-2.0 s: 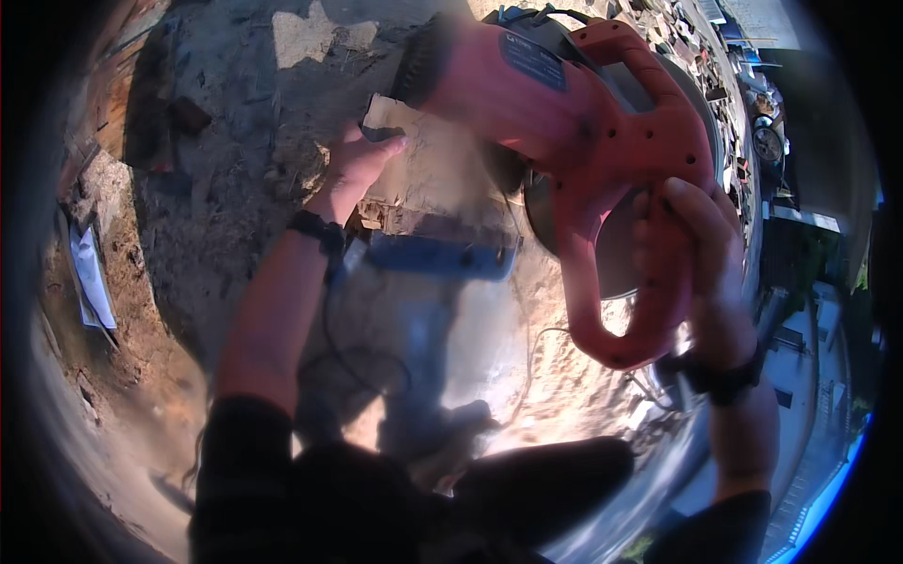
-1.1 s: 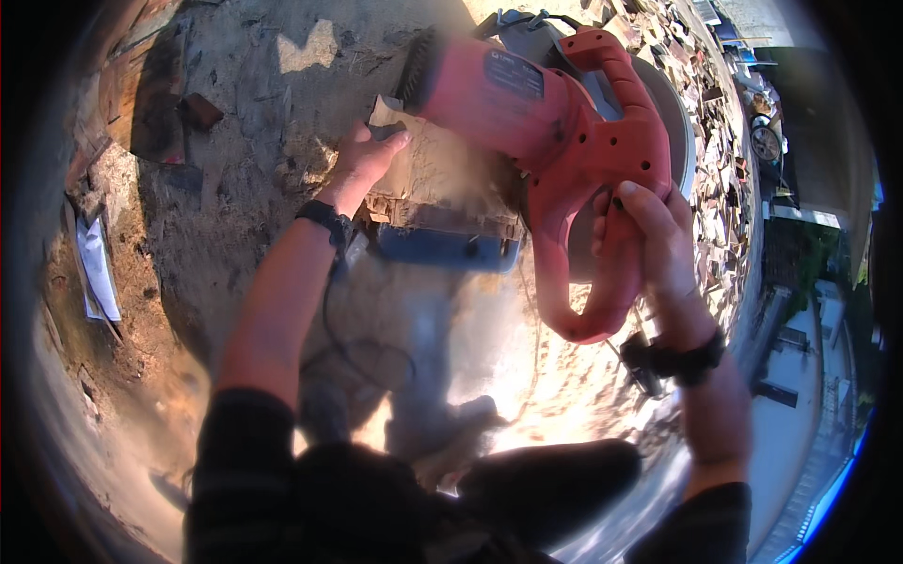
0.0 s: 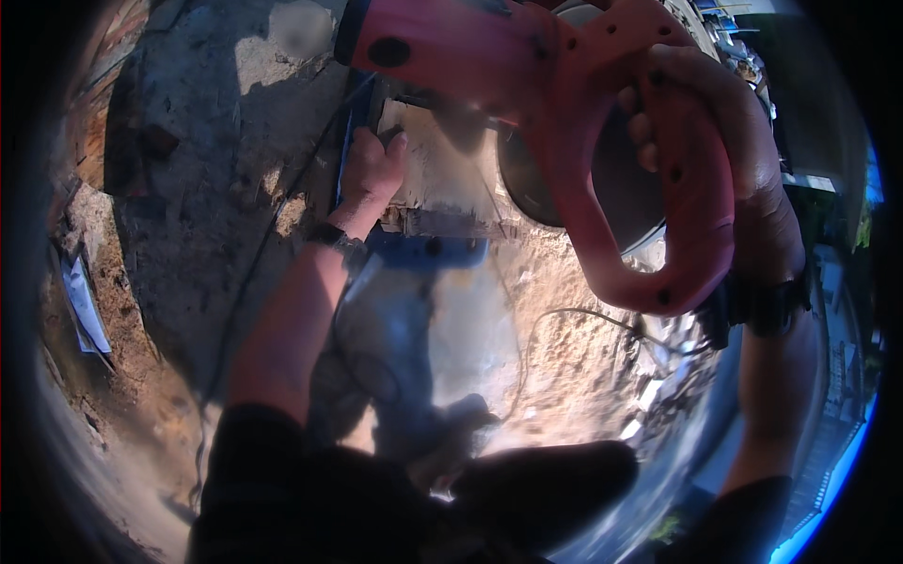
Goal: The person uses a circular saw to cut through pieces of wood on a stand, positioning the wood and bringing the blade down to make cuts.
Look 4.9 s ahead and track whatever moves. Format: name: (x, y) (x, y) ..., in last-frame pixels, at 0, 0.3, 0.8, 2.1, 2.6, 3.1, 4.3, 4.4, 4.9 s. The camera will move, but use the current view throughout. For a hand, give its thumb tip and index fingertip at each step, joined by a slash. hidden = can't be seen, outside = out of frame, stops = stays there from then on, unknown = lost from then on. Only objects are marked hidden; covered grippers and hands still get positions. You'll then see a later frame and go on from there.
red circular chop saw: (586, 87) (565, 100) (548, 101) (522, 129) (586, 76) (588, 74) (554, 95) (552, 99) (537, 111)
pale wooden board: (440, 176) (443, 182) (441, 185) (435, 193) (442, 181) (449, 179) (468, 193) (473, 193) (468, 200)
left hand: (405, 138)/(373, 138) (410, 141)/(373, 141) (413, 149)/(377, 144) (405, 138)/(401, 130) (412, 164)/(376, 153) (420, 161)/(390, 144) (459, 164)/(450, 151) stops
right hand: (683, 76)/(641, 59) (657, 96)/(622, 104) (627, 146)/(599, 139) (586, 179)/(578, 157) (686, 30)/(655, 40) (694, 33)/(660, 47) (654, 98)/(625, 106) (649, 111)/(621, 114) (625, 145)/(592, 145)

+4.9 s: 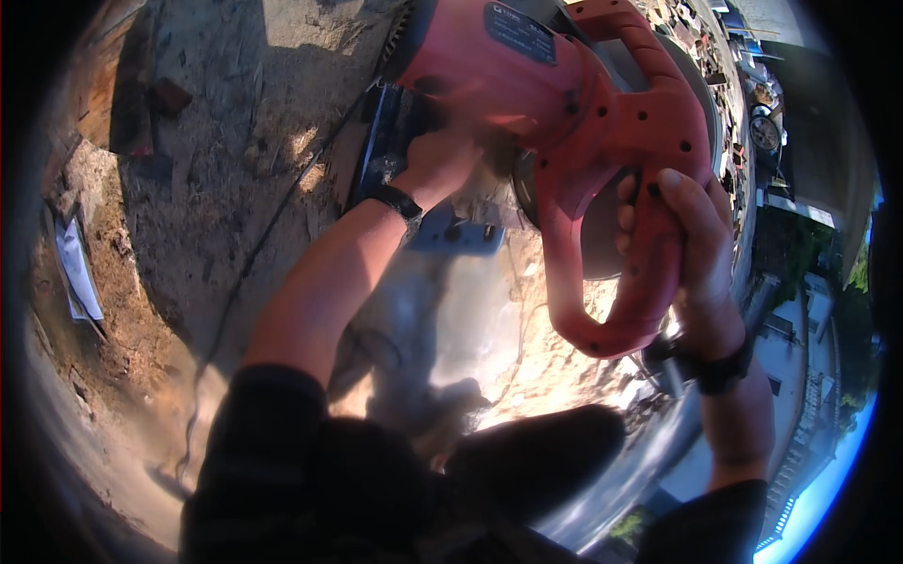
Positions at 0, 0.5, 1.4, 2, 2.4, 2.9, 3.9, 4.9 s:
red circular chop saw: (593, 124) (583, 128) (538, 157) (646, 129) (709, 101) stops
pale wooden board: (487, 186) (488, 186) (460, 191) (489, 160) (486, 153) (460, 146) (535, 232) (535, 232)
brown wood offcut: hidden hidden hidden hidden (557, 170) (557, 170) (620, 308) (572, 384)
tan wood offcut: hidden hidden hidden hidden (529, 200) (528, 196) (600, 329) (518, 345)
left hand: (475, 146)/(468, 134) (487, 141)/(471, 142) (470, 142)/(474, 130) (457, 153)/(444, 119) (456, 159)/(439, 128) (428, 154)/(404, 128) (555, 302)/(554, 284) (510, 324)/(494, 313)
right hand: (668, 173)/(634, 163) (658, 184)/(625, 163) (541, 236)/(554, 201) (761, 203)/(723, 176) (573, 275)/(567, 273) (526, 190)/(518, 198) (570, 339)/(566, 324) (582, 364)/(580, 359)

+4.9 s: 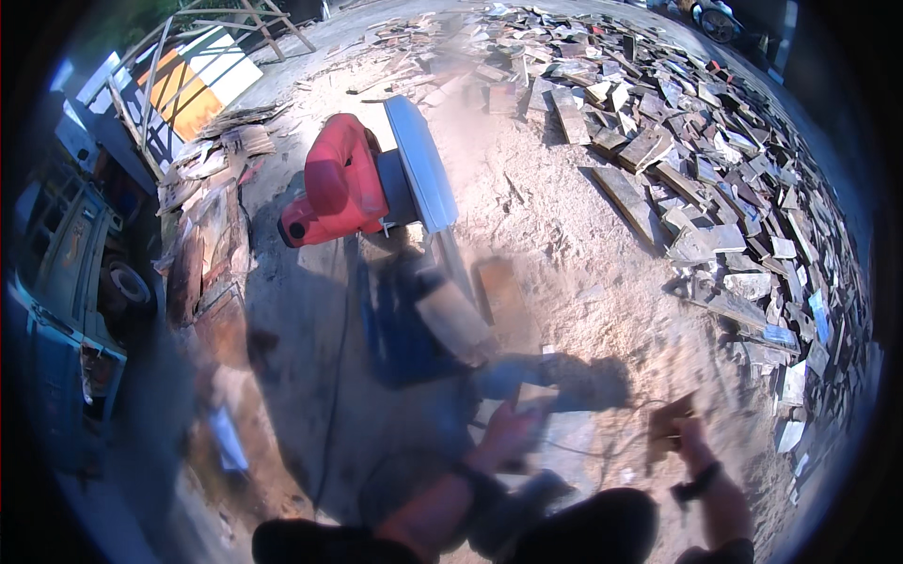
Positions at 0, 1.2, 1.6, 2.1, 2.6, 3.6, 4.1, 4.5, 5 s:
pale wooden board: (454, 321) (454, 321) (454, 321) (455, 321) (451, 322) (595, 393) (535, 156) (535, 156) hidden
tan wood offcut: (519, 412) (648, 350) hidden hidden hidden hidden hidden hidden hidden
small brown wood offcut: (501, 293) (501, 293) (501, 293) (503, 297) (496, 300) (586, 429) (512, 157) hidden hidden
left hand: (541, 402)/(534, 402) (549, 410)/(545, 415) (502, 385)/(496, 383) (450, 343)/(430, 348) (450, 349)/(430, 346) (580, 424)/(574, 406) (502, 428)/(497, 410) (332, 428)/(336, 412) outside
right hand: (681, 400)/(680, 397) (668, 340)/(671, 330) (627, 262)/(620, 260) (508, 319)/(528, 306) (500, 319)/(512, 310) (605, 430)/(605, 407) (623, 232)/(609, 213) (599, 354)/(591, 344) (619, 409)/(613, 401)

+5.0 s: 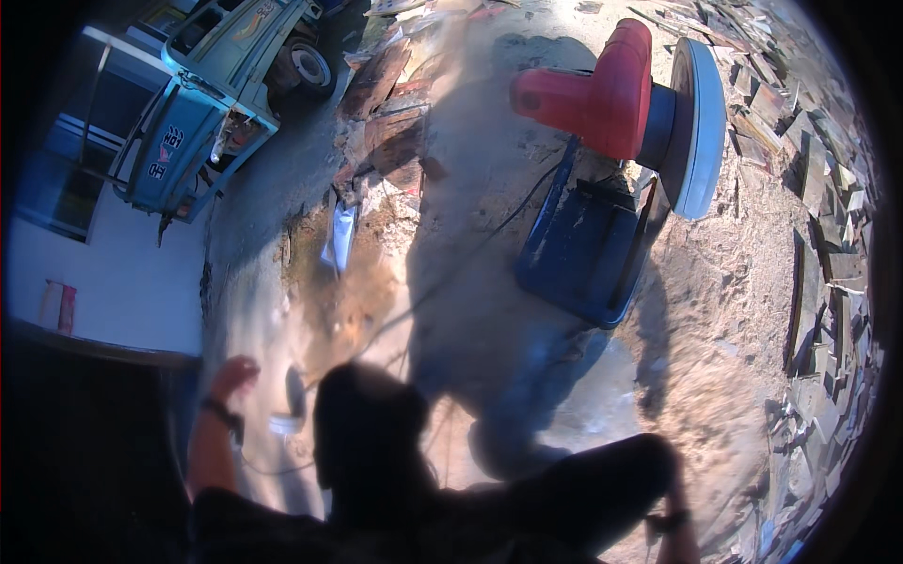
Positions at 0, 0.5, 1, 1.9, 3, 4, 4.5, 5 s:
red circular chop saw: (628, 113) (628, 113) (628, 113) (628, 113) (628, 113) (645, 116) (634, 145) (628, 151)
dark weathered wooden board: (395, 144) (395, 144) (395, 142) (394, 182) (553, 240) (593, 233) stops
left hand: (257, 362)/(255, 358) (348, 220)/(350, 219) (409, 174)/(412, 179) (398, 226)/(407, 232) (496, 231)/(496, 234) (550, 257)/(542, 258) (554, 258)/(541, 254) (559, 255)/(543, 257)
right hand: (650, 454)/(653, 444) (671, 431)/(674, 419) (616, 423)/(622, 412) (429, 229)/(434, 229) (727, 446)/(733, 436) (643, 46)/(648, 75) (623, 104)/(634, 123) (627, 115)/(639, 122)

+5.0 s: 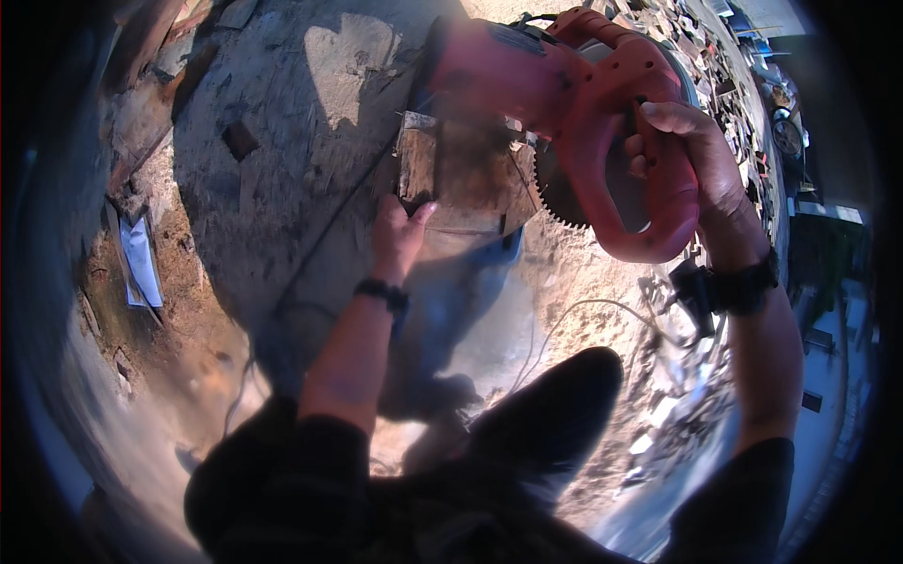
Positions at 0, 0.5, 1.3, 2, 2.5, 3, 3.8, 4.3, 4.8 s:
red circular chop saw: (581, 113) (595, 97) (564, 140) (539, 158) (604, 96) (599, 102) (580, 126) (572, 134) (558, 147)
dark weathered wooden board: (463, 176) (469, 179) (461, 189) (450, 198) (467, 177) (490, 187) (494, 188) (490, 192) (485, 192)
left hand: (428, 202)/(403, 206) (422, 207)/(410, 202) (435, 202)/(416, 208) (434, 197)/(420, 202) (431, 198)/(407, 204) (466, 202)/(441, 209) (478, 205)/(453, 207) stops
right hand: (644, 106)/(629, 102) (661, 68)/(640, 74) (599, 178)/(596, 164) (524, 240)/(548, 204) (663, 71)/(643, 76) (659, 78)/(637, 80) (624, 147)/(615, 143) (595, 182)/(589, 169) (571, 209)/(576, 184)

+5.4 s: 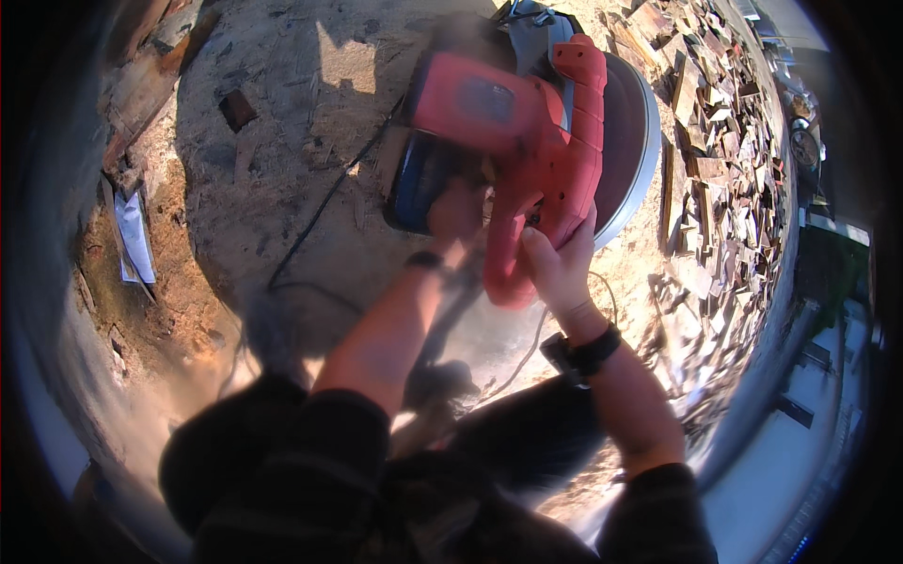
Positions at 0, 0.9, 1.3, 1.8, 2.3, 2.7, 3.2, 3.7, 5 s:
red circular chop saw: (550, 141) (640, 85) (636, 87) (616, 106) (598, 114) (594, 114) (585, 115) (576, 118) (630, 133)
dark weathered wooden board: (473, 176) (512, 173) (521, 183) (529, 191) (523, 201) (521, 197) (518, 198) (515, 199) (516, 212)
left hand: (487, 190)/(464, 192) (493, 228)/(473, 200) (492, 239)/(476, 201) (500, 237)/(489, 208) (500, 246)/(498, 217) (500, 245)/(497, 212) (497, 247)/(490, 234) (496, 246)/(487, 237) (493, 244)/(474, 240)
right hand: (539, 227)/(569, 186) (715, 46)/(683, 44) (710, 54)/(682, 49) (683, 101)/(662, 98) (666, 124)/(651, 116) (647, 145)/(634, 135) (627, 169)/(620, 146) (613, 190)/(614, 158) (734, 199)/(705, 163)

